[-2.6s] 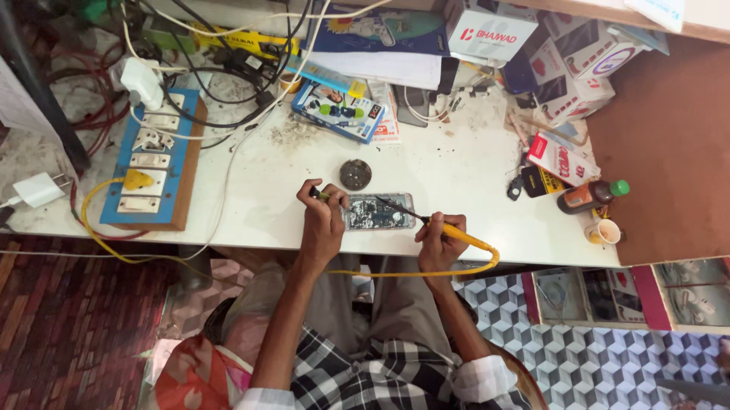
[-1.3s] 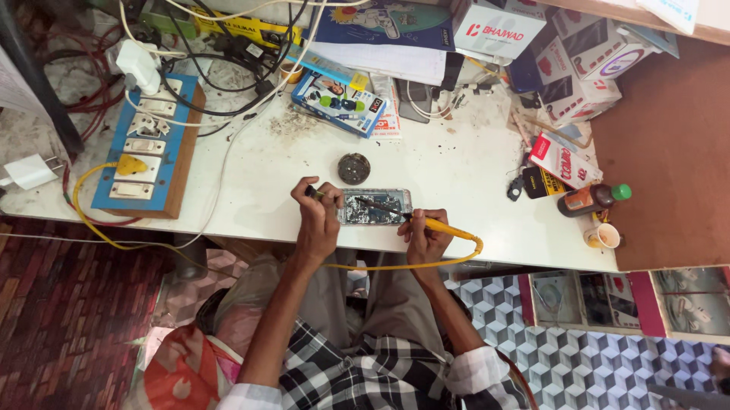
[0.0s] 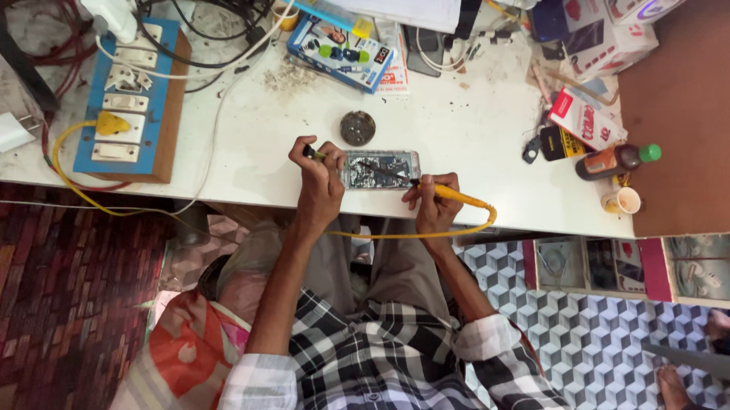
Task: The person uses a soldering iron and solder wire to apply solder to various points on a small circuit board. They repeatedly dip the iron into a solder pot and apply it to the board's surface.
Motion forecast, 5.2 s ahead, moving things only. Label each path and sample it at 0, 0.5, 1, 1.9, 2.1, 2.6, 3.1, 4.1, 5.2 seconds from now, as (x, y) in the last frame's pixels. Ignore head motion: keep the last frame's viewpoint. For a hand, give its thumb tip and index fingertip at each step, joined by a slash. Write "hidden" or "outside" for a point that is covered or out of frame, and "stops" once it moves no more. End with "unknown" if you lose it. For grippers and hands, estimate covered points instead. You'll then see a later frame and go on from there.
yellow soldering iron: (433, 189) (434, 186) (434, 184) (433, 185) (434, 183) (435, 183) (435, 181) (435, 187) (468, 185)
right hand: (428, 176)/(429, 183) (430, 173)/(430, 181) (432, 172)/(431, 180) (429, 173)/(427, 179) (431, 173)/(430, 181) (433, 171)/(430, 179) (434, 168)/(429, 178) (429, 175)/(426, 181) (470, 175)/(463, 182)

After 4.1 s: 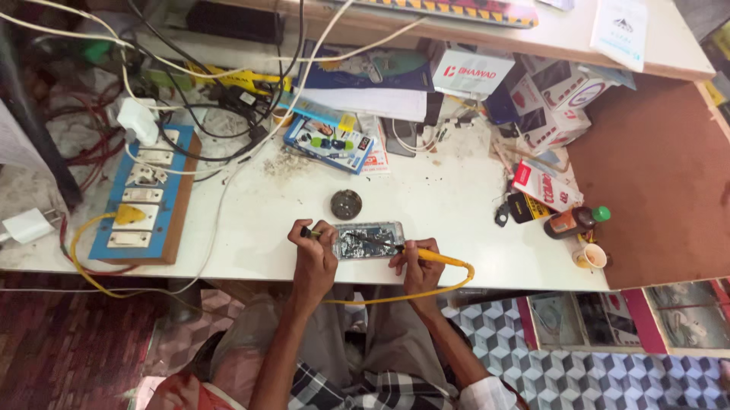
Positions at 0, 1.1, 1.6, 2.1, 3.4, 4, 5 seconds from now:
yellow soldering iron: (417, 253) (447, 249) (434, 251) (434, 251) (430, 253) (431, 258) (430, 248)
right hand: (411, 242)/(409, 248) (446, 240)/(442, 246) (432, 241)/(430, 246) (430, 242)/(426, 246) (428, 245)/(427, 250) (426, 249)/(427, 253) (427, 248)/(430, 242)

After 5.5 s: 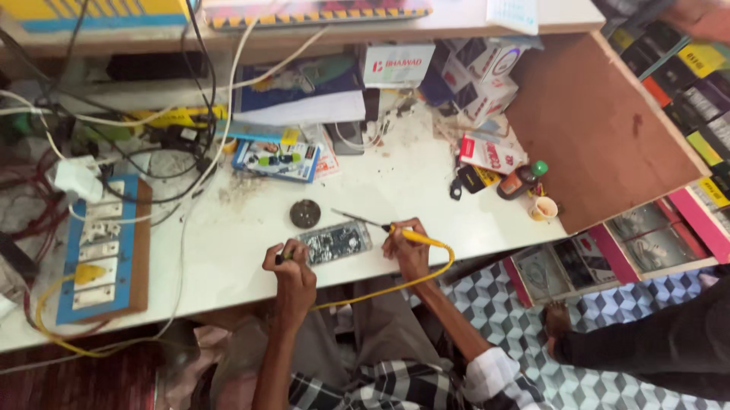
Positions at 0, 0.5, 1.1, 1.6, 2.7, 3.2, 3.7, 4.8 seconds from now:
yellow soldering iron: (397, 231) (405, 223) (422, 205) (427, 205) (429, 223) (435, 222) (432, 229) (428, 238)
opened phone with exposed circuit board: (336, 241) (345, 248) (343, 251) (354, 240) (341, 229) stops
small black and green screwdriver: (285, 257) (341, 256) (293, 275) (315, 272) (302, 236) (312, 235) (288, 199) (317, 197)
left hand: (301, 255)/(290, 246) (341, 263)/(346, 259) (322, 270)/(302, 246) (348, 283)/(341, 279) (314, 230)/(296, 232) (325, 232)/(326, 216) (299, 199)/(299, 193) (319, 194)/(326, 201)
right hand: (397, 228)/(395, 227) (407, 221)/(405, 217) (424, 208)/(427, 202) (428, 208)/(430, 201) (427, 226)/(431, 216) (432, 222)/(434, 216) (429, 227)/(431, 221) (435, 233)/(426, 233)

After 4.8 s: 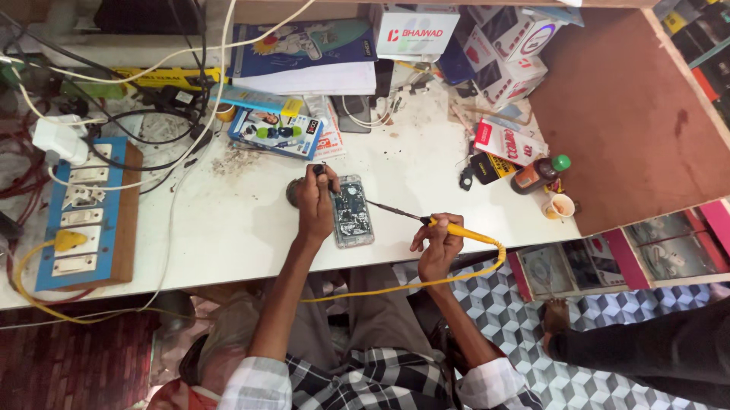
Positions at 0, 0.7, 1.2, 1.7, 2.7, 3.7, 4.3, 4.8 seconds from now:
yellow soldering iron: (437, 224) (425, 221) (417, 220) (417, 228) (419, 227) (413, 226) (414, 228) (411, 216)
opened phone with exposed circuit board: (350, 211) (338, 214) (335, 213) (335, 215) (329, 214) (330, 217) stops
small black and green screwdriver: (322, 174) (313, 193) (307, 192) (308, 185) (301, 195) stops
left hand: (324, 171)/(331, 179) (316, 190)/(321, 194) (310, 189)/(316, 193) (313, 184)/(319, 189) (307, 192)/(314, 200) (302, 191)/(307, 198) stops
right hand: (445, 219)/(435, 219) (430, 212)/(421, 217) (414, 216)/(415, 217) (416, 219)/(414, 222) (420, 218)/(419, 224) (409, 216)/(414, 223) (413, 219)/(416, 226) (408, 202)/(411, 215)

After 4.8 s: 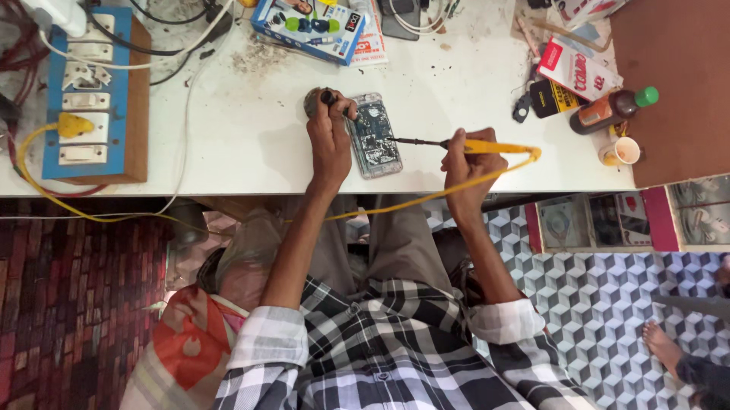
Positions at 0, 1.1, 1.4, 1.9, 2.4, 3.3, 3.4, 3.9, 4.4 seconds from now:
yellow soldering iron: (460, 145) (465, 143) (460, 147) (455, 158) (446, 162) (452, 163) (452, 163) (452, 161) (449, 170)
small black and green screwdriver: (332, 100) (335, 103) (334, 102) (330, 103) (332, 101) (334, 103) (331, 101) (345, 105) (354, 104)
left hand: (338, 98)/(344, 104) (342, 100)/(346, 106) (341, 103)/(347, 109) (338, 101)/(344, 108) (337, 102)/(345, 109) (338, 104)/(346, 108) (338, 104)/(346, 106) (350, 100)/(360, 105) (363, 104)/(373, 110)
right hand: (460, 127)/(459, 143) (466, 125)/(462, 142) (471, 131)/(460, 146) (462, 146)/(454, 153) (445, 155)/(445, 156) (455, 153)/(452, 159) (457, 153)/(453, 160) (458, 151)/(451, 159) (450, 162)/(444, 171)

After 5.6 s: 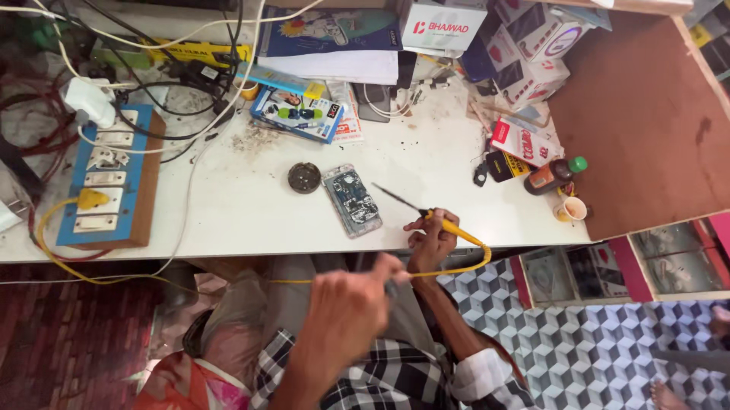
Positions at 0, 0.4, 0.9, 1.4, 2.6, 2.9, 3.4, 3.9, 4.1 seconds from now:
yellow soldering iron: (433, 218) (433, 218) (429, 222) (424, 228) (422, 223) (425, 222) (419, 222) (416, 224) (422, 222)
small black and green screwdriver: (386, 285) (364, 267) (341, 247) (335, 229) (312, 188) (310, 192) (321, 194) (324, 196) (315, 199)
left hand: (362, 277)/(371, 251) (365, 261)/(359, 229) (349, 248)/(329, 226) (353, 231)/(332, 212) (319, 185)/(321, 178) (318, 190)/(319, 182) (326, 193)/(328, 185) (329, 193)/(331, 184) (322, 195)/(323, 181)
right hand: (440, 213)/(434, 214) (441, 210)/(436, 215) (434, 212)/(433, 222) (426, 215)/(425, 224) (425, 213)/(421, 224) (432, 211)/(425, 222) (423, 211)/(418, 220) (419, 212)/(415, 223) (430, 212)/(426, 223)

